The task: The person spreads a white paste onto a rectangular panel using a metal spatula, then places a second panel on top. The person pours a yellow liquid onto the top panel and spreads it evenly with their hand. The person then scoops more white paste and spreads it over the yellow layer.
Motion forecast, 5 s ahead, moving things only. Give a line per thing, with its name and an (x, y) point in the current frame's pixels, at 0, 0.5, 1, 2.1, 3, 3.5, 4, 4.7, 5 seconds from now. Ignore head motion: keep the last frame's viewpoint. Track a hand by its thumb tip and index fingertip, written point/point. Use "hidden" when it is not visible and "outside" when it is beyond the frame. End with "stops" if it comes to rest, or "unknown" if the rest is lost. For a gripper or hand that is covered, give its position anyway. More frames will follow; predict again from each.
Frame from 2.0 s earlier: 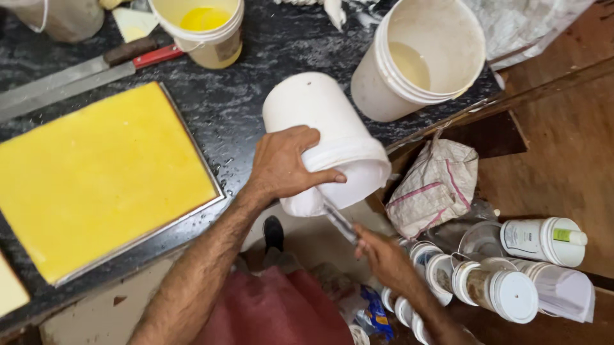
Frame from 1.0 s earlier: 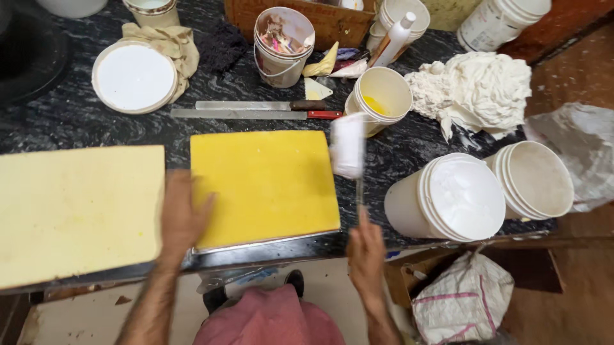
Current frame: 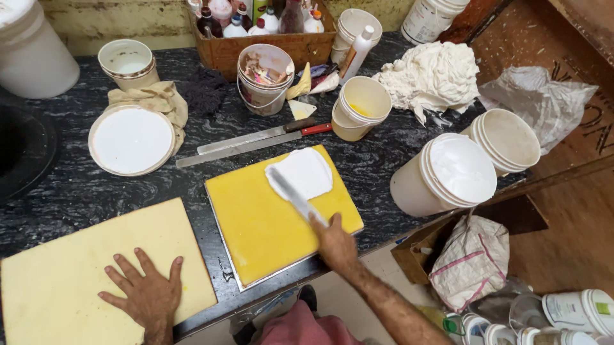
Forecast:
white bucket of white paste: (442, 176) (442, 176) (442, 176) (442, 176) (442, 176) (471, 152) (478, 147) (469, 154) (461, 157)
metal spatula with blue handle: (305, 206) (357, 194) (342, 200) (322, 203) (461, 172) (504, 233) (506, 205) (446, 258) (448, 233)
right hand: (322, 227)/(316, 212) (364, 213)/(359, 199) (352, 221)/(344, 203) (324, 228)/(325, 214) (453, 189)/(461, 167) (530, 303)/(532, 271) (525, 229)/(505, 198) (461, 266)/(444, 254) (453, 266)/(452, 240)

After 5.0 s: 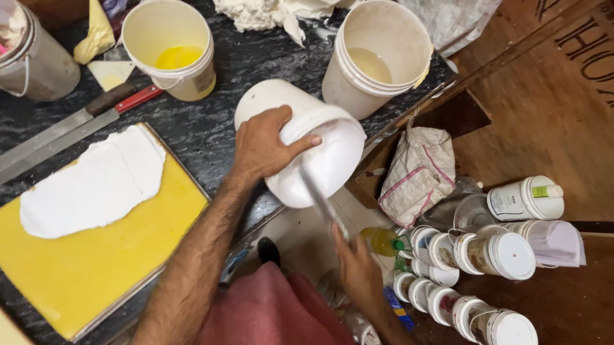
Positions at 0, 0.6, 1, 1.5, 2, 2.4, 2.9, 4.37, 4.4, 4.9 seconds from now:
white bucket of white paste: (299, 142) (301, 142) (296, 120) (317, 137) stops
metal spatula with blue handle: (332, 217) (324, 220) (332, 242) (232, 228) (161, 268) (142, 272) (117, 270) (152, 239) (168, 228) (211, 199)
left hand: (318, 144)/(289, 133) (337, 179)/(312, 148) (262, 110)/(248, 132) (109, 305)/(112, 299) outside outside outside outside outside outside
right hand: (342, 252)/(336, 225) (339, 236)/(330, 217) (346, 276)/(335, 255) (265, 258)/(245, 239) (194, 300)/(180, 282) (157, 294)/(147, 275) (137, 301)/(128, 277) (181, 263)/(161, 243) (193, 253)/(175, 231) (229, 227)/(218, 210)

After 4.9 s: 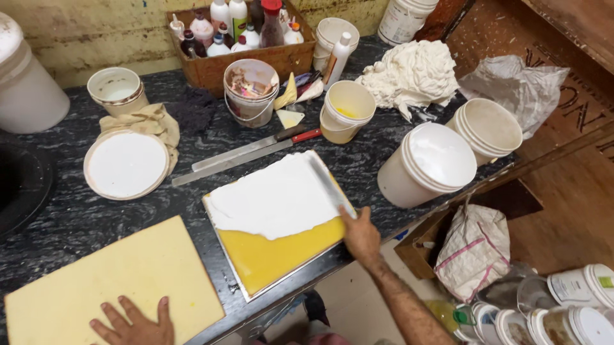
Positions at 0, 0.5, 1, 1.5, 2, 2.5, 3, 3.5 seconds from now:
metal spatula with blue handle: (339, 196) (347, 167) (359, 200) (372, 166) (265, 164) (351, 186) (356, 195) (342, 213)
left hand: (168, 294)/(121, 295) (178, 285)/(123, 286) (179, 296)/(123, 303) (186, 299)/(133, 305) (184, 298)/(133, 306) (179, 290)/(128, 294) (177, 297)/(122, 305) (183, 294)/(126, 305)
right hand: (348, 222)/(342, 207) (357, 191)/(352, 178) (382, 217)/(371, 205) (402, 189)/(388, 173) (286, 163)/(267, 164) (369, 217)/(365, 200) (371, 219)/(365, 205) (369, 239)/(357, 229)

